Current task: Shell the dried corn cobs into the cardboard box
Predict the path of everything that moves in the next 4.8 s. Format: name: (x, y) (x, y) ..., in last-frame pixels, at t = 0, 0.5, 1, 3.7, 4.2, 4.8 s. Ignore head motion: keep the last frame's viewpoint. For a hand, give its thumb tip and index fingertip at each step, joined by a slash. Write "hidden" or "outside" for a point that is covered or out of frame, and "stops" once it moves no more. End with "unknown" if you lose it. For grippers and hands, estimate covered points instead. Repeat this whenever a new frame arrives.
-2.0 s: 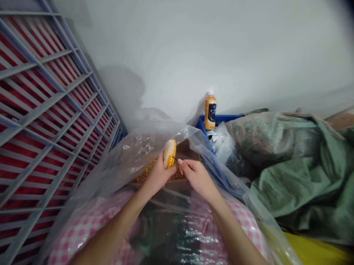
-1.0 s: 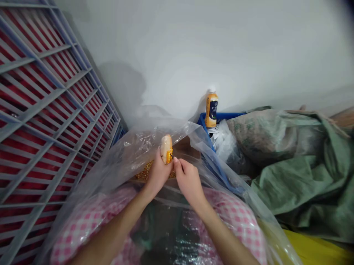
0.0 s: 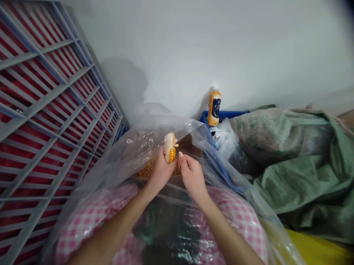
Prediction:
small green-handled screwdriver: (178, 152) (181, 158) (177, 153) (176, 161) (170, 160) (175, 162)
left hand: (177, 158)/(171, 151) (179, 162)/(173, 152) (178, 158)/(171, 152) (165, 141)/(172, 149) (159, 145)/(162, 143) (167, 145)/(171, 147)
right hand: (180, 153)/(183, 168) (183, 158)/(191, 172) (179, 154)/(184, 169) (178, 163)/(187, 176) (172, 163)/(170, 175) (175, 163)/(182, 177)

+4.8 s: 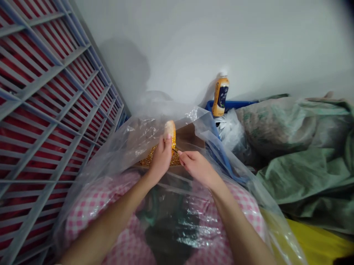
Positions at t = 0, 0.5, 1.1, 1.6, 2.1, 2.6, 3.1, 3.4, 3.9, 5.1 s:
partly shelled dried corn cob: (171, 140) (170, 142) (167, 137) (171, 141) (174, 140) (177, 138) (170, 137) (175, 140) (180, 142) (187, 152)
small green-handled screwdriver: (177, 151) (176, 146) (177, 147) (192, 146) (189, 142) (190, 145) (191, 147) (185, 139) hidden (201, 137)
left hand: (169, 134)/(173, 136) (166, 132)/(176, 136) (179, 137)/(172, 136) (165, 129)/(179, 140) unknown
right hand: (178, 152)/(184, 166) (177, 147)/(181, 162) (179, 152)/(178, 157) (184, 143)/(182, 144) (183, 145)/(181, 142) (180, 146)/(186, 151) (185, 142)/(184, 151) (186, 142)/(182, 145) (181, 138)/(181, 142) (205, 137)/(188, 145)

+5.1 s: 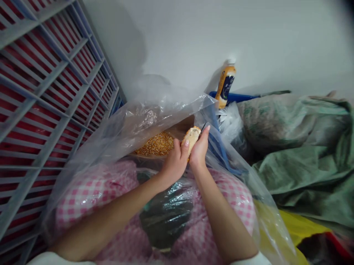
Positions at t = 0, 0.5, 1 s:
right hand: (208, 127)/(190, 136) (204, 121)/(187, 132) unknown

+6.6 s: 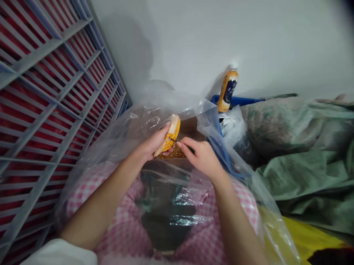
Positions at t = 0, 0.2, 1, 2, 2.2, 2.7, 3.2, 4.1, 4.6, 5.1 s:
partly shelled dried corn cob: (170, 136) (173, 142) (185, 151) (185, 154) (186, 152) (195, 148) (195, 150) (193, 147) (195, 147) (196, 147)
small green-handled screwdriver: (177, 141) (178, 147) hidden hidden hidden (208, 127) hidden hidden hidden hidden
left hand: (172, 122)/(177, 138) (177, 127)/(180, 144) (195, 146)/(193, 157) (185, 138)/(183, 152) (179, 134)/(178, 142) (197, 154)/(197, 157) (194, 151)/(196, 157) (190, 145)/(189, 159) (193, 147)/(186, 156) (191, 144)/(186, 153)
right hand: (180, 145)/(179, 151) (182, 148)/(179, 153) (188, 129)/(188, 136) (190, 135)/(192, 139) (193, 133)/(196, 137) (204, 128)/(205, 133) unknown

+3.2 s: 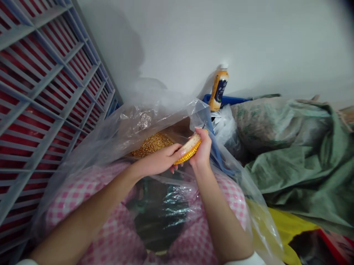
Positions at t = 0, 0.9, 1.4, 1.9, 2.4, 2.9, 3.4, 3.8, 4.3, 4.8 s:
partly shelled dried corn cob: (188, 150) (186, 147) (188, 146) (189, 147) (187, 148) (182, 149) (178, 150) (176, 151) (175, 151) (172, 150)
left hand: (187, 151)/(189, 157) (183, 145)/(182, 159) (186, 147)/(179, 156) (184, 144)/(179, 153) (175, 135)/(174, 147) (177, 138)/(177, 154) (177, 137)/(179, 150) (178, 134)/(176, 142) (171, 130)/(174, 142) (171, 129)/(173, 142)

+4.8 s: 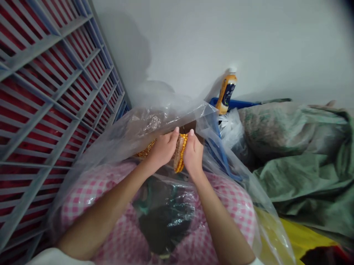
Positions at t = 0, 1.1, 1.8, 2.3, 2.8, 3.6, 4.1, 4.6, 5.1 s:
partly shelled dried corn cob: (180, 152) (191, 150) (188, 154) (192, 153) (200, 149) (196, 147) (198, 147) (197, 143) (194, 147)
left hand: (180, 131)/(181, 144) (190, 146)/(193, 143) (185, 137)/(187, 150) (190, 142)/(186, 157) (194, 150)/(185, 164) (183, 140)/(183, 145) (193, 153)/(185, 159) (189, 146)/(187, 142) (184, 139)/(184, 139)
right hand: (192, 132)/(185, 145) (208, 128)/(196, 137) (196, 132)/(198, 136) (204, 132)/(205, 136) unknown

